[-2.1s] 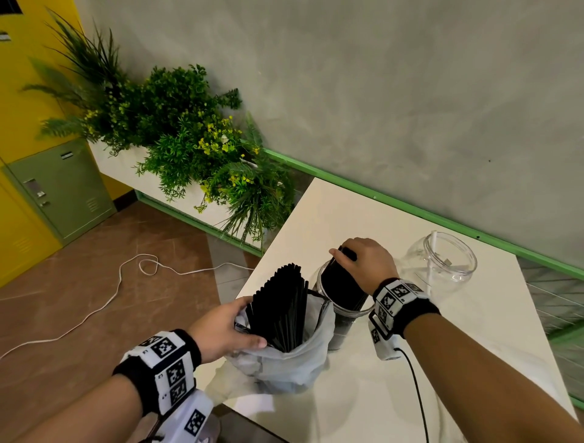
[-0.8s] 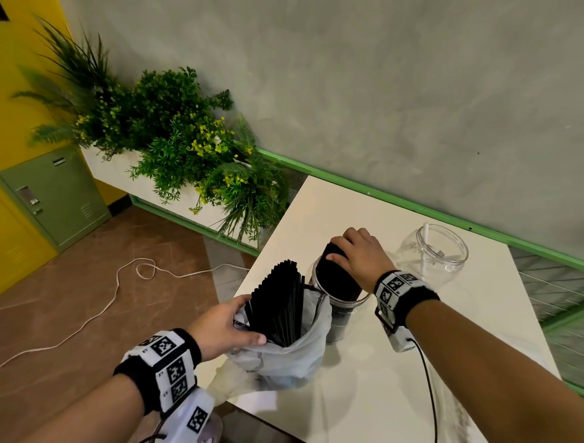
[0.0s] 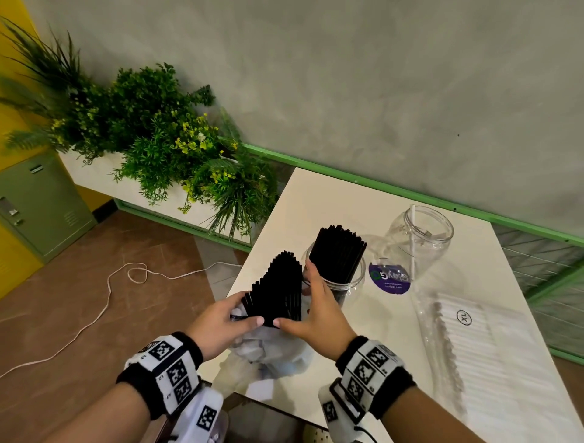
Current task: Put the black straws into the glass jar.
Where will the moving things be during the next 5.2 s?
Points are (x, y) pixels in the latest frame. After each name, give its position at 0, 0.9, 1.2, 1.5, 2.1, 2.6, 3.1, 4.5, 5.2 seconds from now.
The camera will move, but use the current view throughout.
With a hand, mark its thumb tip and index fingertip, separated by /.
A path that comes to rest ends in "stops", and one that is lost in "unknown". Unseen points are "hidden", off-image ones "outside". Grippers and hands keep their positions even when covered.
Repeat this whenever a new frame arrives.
translucent plastic bag: (271, 349) (280, 350) stops
bunch of black straws: hidden (316, 298) (333, 272) (337, 250) (379, 211) (368, 229) (351, 240) (355, 254) hidden
right hand: (273, 321)/(306, 257) (297, 294)/(304, 295) (327, 253)/(333, 242) (341, 215)/(355, 186) (404, 183)/(433, 154) (390, 199)/(415, 176) (353, 221)/(368, 201) (369, 228)/(372, 213) (318, 239)/(339, 209)

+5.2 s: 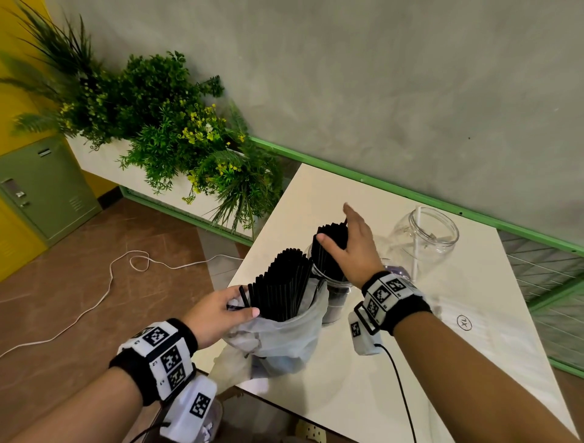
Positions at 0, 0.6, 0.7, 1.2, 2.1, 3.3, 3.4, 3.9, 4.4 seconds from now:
translucent plastic bag: (278, 342) (277, 342) (277, 342) (277, 342) (276, 340) (267, 346) (264, 330) (270, 340) (266, 344)
bunch of black straws: (279, 287) (279, 287) (279, 287) (279, 287) (279, 287) (293, 284) (292, 269) (290, 282) (293, 282)
left hand: (257, 309)/(261, 299) (255, 309)/(260, 296) (256, 309)/(260, 296) (254, 309)/(257, 295) (254, 309)/(259, 296) (257, 325)/(258, 316) (258, 317)/(255, 306) (272, 321)/(267, 277) (269, 324)/(262, 316)
right hand: (321, 235)/(345, 206) (345, 240)/(344, 219) (340, 240)/(345, 219) (308, 238)/(322, 226) (325, 221)/(330, 217) (272, 322)/(301, 289) (276, 311)/(304, 275) (282, 322)/(301, 281) (271, 318)/(311, 268)

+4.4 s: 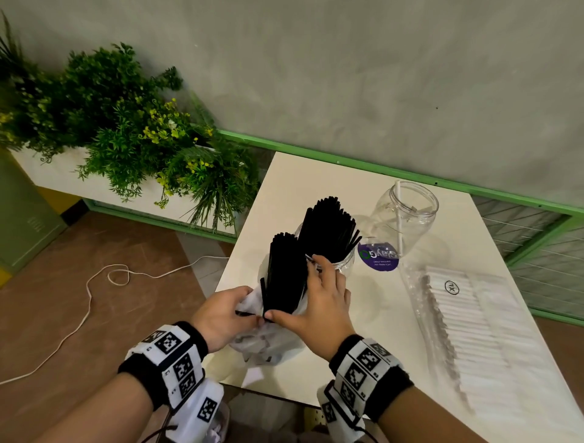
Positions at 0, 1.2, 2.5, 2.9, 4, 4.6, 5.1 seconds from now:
translucent plastic bag: (265, 341) (264, 342) (282, 339) (286, 337) stops
bunch of black straws: hidden (274, 292) (316, 233) (354, 186) (321, 240) (338, 232) (335, 236)
bunch of black straws: (284, 274) (275, 261) (285, 276) stops
left hand: (264, 320)/(256, 313) (270, 321)/(258, 272) (264, 310)/(263, 273) (262, 309)/(266, 274) (250, 301)/(265, 293) stops
right hand: (266, 314)/(300, 256) (267, 311)/(283, 273) (322, 197)/(331, 162) (375, 151)/(406, 114) (314, 229)/(320, 223) (338, 216)/(345, 200) (333, 215)/(346, 219)

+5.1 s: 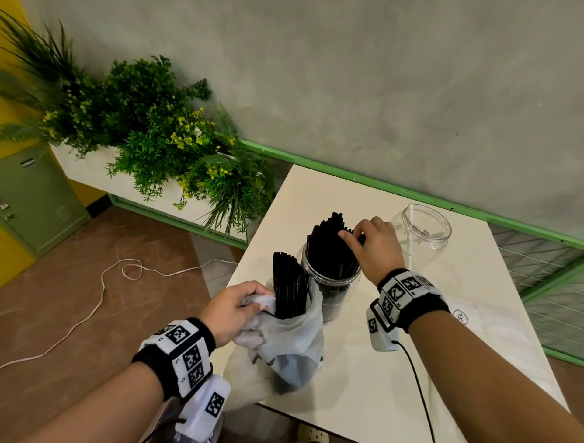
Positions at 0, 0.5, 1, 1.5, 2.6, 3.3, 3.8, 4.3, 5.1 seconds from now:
translucent plastic bag: (287, 346) (288, 347) (289, 346) (290, 343) (290, 346) (290, 348) (288, 344) (279, 358) (251, 352)
bunch of black straws: (290, 287) (290, 287) (290, 287) (290, 287) (290, 287) (290, 287) (290, 287) (297, 300) (274, 292)
left hand: (250, 308)/(271, 301) (254, 306)/(272, 301) (252, 307)/(272, 300) (254, 307)/(273, 301) (254, 309)/(273, 306) (254, 311)/(274, 309) (259, 309)/(274, 306) (267, 314)/(269, 313) (279, 310)/(256, 254)
right hand: (343, 232)/(356, 237) (336, 266)/(343, 238) (317, 245)/(317, 220) (327, 239)/(326, 215) (315, 217)/(323, 217) (332, 213)/(323, 216) (309, 288)/(306, 291) (279, 331)/(308, 298) (267, 320)/(278, 278)

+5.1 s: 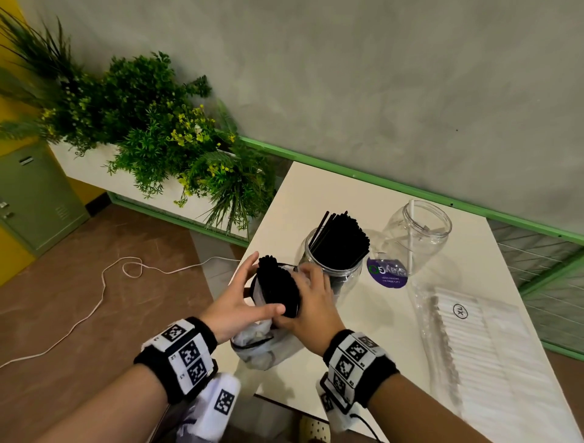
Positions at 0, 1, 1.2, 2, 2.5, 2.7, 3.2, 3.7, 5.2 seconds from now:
translucent plastic bag: (264, 343) (284, 368) stops
bunch of black straws: hidden hidden hidden hidden (298, 298) (305, 298) (333, 261) (370, 202) (343, 249)
bunch of black straws: (278, 288) (274, 307) (276, 308) (276, 309) (272, 309) (271, 307) (275, 303) (274, 304) (281, 310)
left hand: (284, 305)/(260, 250) (284, 313)/(283, 272) (290, 302)/(282, 271) (289, 289)/(289, 271) (283, 283)/(288, 279) (285, 283)/(290, 279) (286, 281)/(290, 279) (284, 276)/(287, 276) (287, 280)/(292, 279)
right hand: (272, 315)/(282, 273) (263, 324)/(285, 295) (265, 314)/(284, 287) (264, 304)/(279, 282) (283, 290)/(287, 284) (298, 280)/(307, 270) (349, 228)/(367, 191) (397, 175)/(427, 145) (343, 242)/(342, 226)

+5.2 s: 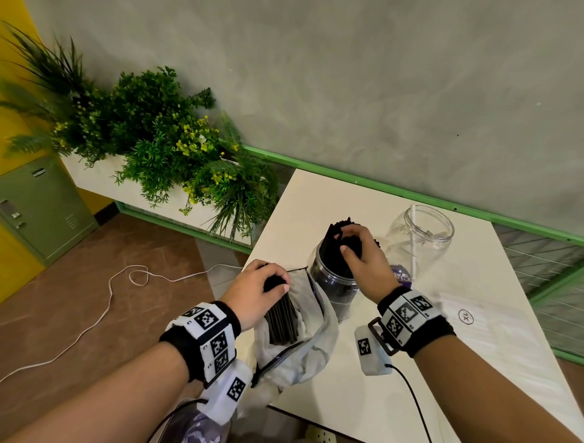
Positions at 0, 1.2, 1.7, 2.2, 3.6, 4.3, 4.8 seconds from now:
bunch of black straws: (281, 314) (282, 314) (281, 313) (281, 312) (280, 313) (279, 313) (273, 305)
left hand: (288, 284)/(292, 283) (287, 285)/(292, 283) (286, 286)/(290, 283) (286, 285)/(290, 283) (284, 287)/(288, 285) (283, 287)/(288, 284) (277, 281)/(282, 278)
right hand: (344, 246)/(342, 231) (338, 249)/(340, 229) (332, 241)/(331, 213) (321, 239)/(334, 224) (333, 245)/(331, 216) (325, 228)/(324, 222) (275, 358)/(269, 325)

